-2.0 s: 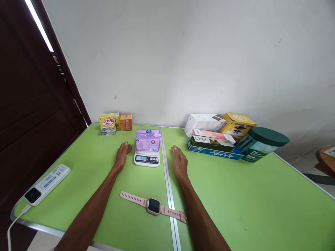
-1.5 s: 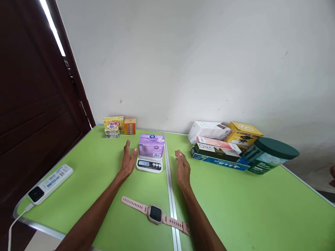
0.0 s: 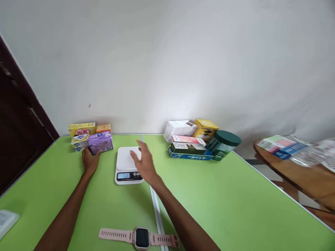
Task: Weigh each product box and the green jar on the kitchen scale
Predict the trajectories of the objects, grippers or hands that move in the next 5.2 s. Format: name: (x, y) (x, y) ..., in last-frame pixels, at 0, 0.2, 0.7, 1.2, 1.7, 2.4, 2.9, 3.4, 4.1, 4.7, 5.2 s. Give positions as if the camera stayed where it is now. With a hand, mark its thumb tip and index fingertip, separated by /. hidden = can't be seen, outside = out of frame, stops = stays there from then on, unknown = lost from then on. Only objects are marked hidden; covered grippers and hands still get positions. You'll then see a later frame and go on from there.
black and white long box: (188, 148) (188, 148) (188, 148) (188, 148) (137, 152) (131, 156) (131, 156) (109, 154) (80, 159) stops
left hand: (100, 150)/(93, 148) (99, 148)/(89, 142) (177, 147)/(167, 139) unknown
right hand: (131, 150)/(135, 140) (193, 157)/(197, 152) (216, 152)/(212, 148) (209, 153)/(201, 148) (155, 160)/(151, 151) (156, 159)/(151, 155) (152, 162)/(149, 154) (122, 166)/(127, 151) (84, 177)/(95, 159) (212, 156)/(214, 154) (215, 152)/(209, 151)

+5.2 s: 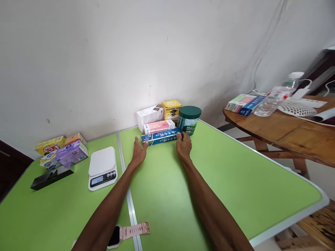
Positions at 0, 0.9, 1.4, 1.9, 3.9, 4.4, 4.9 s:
blue toothpaste box: (162, 137) (112, 157) (100, 163) (101, 161) (48, 174) (45, 173) (45, 173)
left hand: (147, 141)/(138, 137) (89, 167)/(81, 156) (78, 171)/(73, 164) (72, 177)/(77, 172) (31, 180)/(22, 182) (21, 188)/(10, 191) (14, 194)/(11, 191)
right hand: (180, 132)/(179, 131) (135, 160)/(137, 152) (118, 164)/(123, 156) (128, 161)/(131, 161) (52, 171)/(62, 161) (50, 179)/(67, 158) (174, 132)/(178, 128)

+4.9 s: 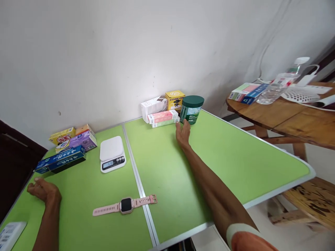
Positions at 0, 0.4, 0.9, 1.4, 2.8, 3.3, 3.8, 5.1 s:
pink toothpaste box: (163, 116) (163, 116) (161, 118) (163, 136) (108, 151) (108, 151) (110, 156) (58, 179)
light green toothpaste box: (164, 123) (164, 123) (161, 125) (164, 143) stops
left hand: (39, 175)/(35, 173) (133, 124)/(127, 120) (151, 119)/(150, 118) (152, 137)/(143, 134) (77, 159)/(87, 155) (79, 159)/(89, 156) (88, 162)/(91, 158) (52, 184)/(35, 188)
right hand: (177, 121)/(181, 118) (173, 115)/(175, 116) (169, 118)/(173, 115) (175, 137)/(177, 134) (133, 142)/(130, 144) (131, 144)/(129, 145) (123, 146)/(123, 144) (65, 177)/(71, 173)

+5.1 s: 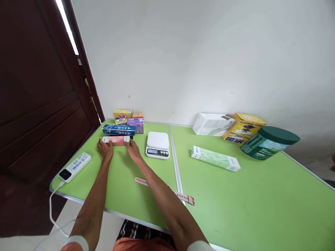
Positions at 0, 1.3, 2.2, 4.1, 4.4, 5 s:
light green toothpaste box: (215, 159) (180, 138) (158, 138) (116, 136) stops
green jar: (269, 143) (269, 143) (269, 143) (269, 143) (269, 143) (276, 141)
left hand: (110, 141)/(100, 138) (175, 137)/(161, 129) unknown
right hand: (124, 141)/(125, 141) (198, 142)/(199, 138) (186, 143)/(185, 141) unknown

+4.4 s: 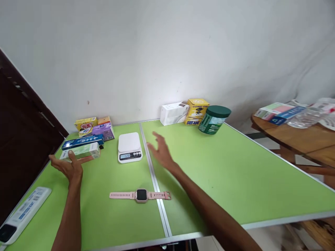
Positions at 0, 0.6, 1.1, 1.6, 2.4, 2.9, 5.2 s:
green jar: (214, 119) (218, 117) (210, 123) (147, 130) (127, 134) (79, 161) (79, 161)
left hand: (74, 151)/(50, 154) (137, 143)/(121, 133) (141, 150)/(130, 139) (123, 143)/(118, 137) (118, 140)/(120, 133) (111, 141)/(109, 134) (178, 123)/(159, 113)
right hand: (148, 143)/(152, 133) (203, 118)/(227, 119) (196, 127)/(211, 126) (139, 139)/(149, 130) (131, 139)/(133, 130) (143, 138)/(141, 132) unknown

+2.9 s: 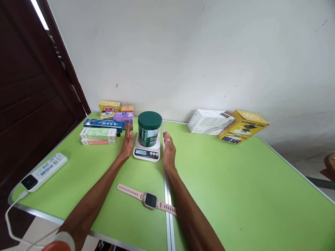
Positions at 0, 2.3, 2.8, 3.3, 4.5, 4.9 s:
white carton: (210, 122) (210, 122) (213, 122) (209, 142) (149, 131) (149, 132)
yellow COME ON box: (243, 127) (243, 127) (247, 138) (254, 152) (253, 156) (253, 156)
left hand: (132, 132)/(130, 123) (212, 133)/(190, 114) (208, 131)/(198, 120) (202, 155)/(190, 140) (144, 142)/(138, 126) unknown

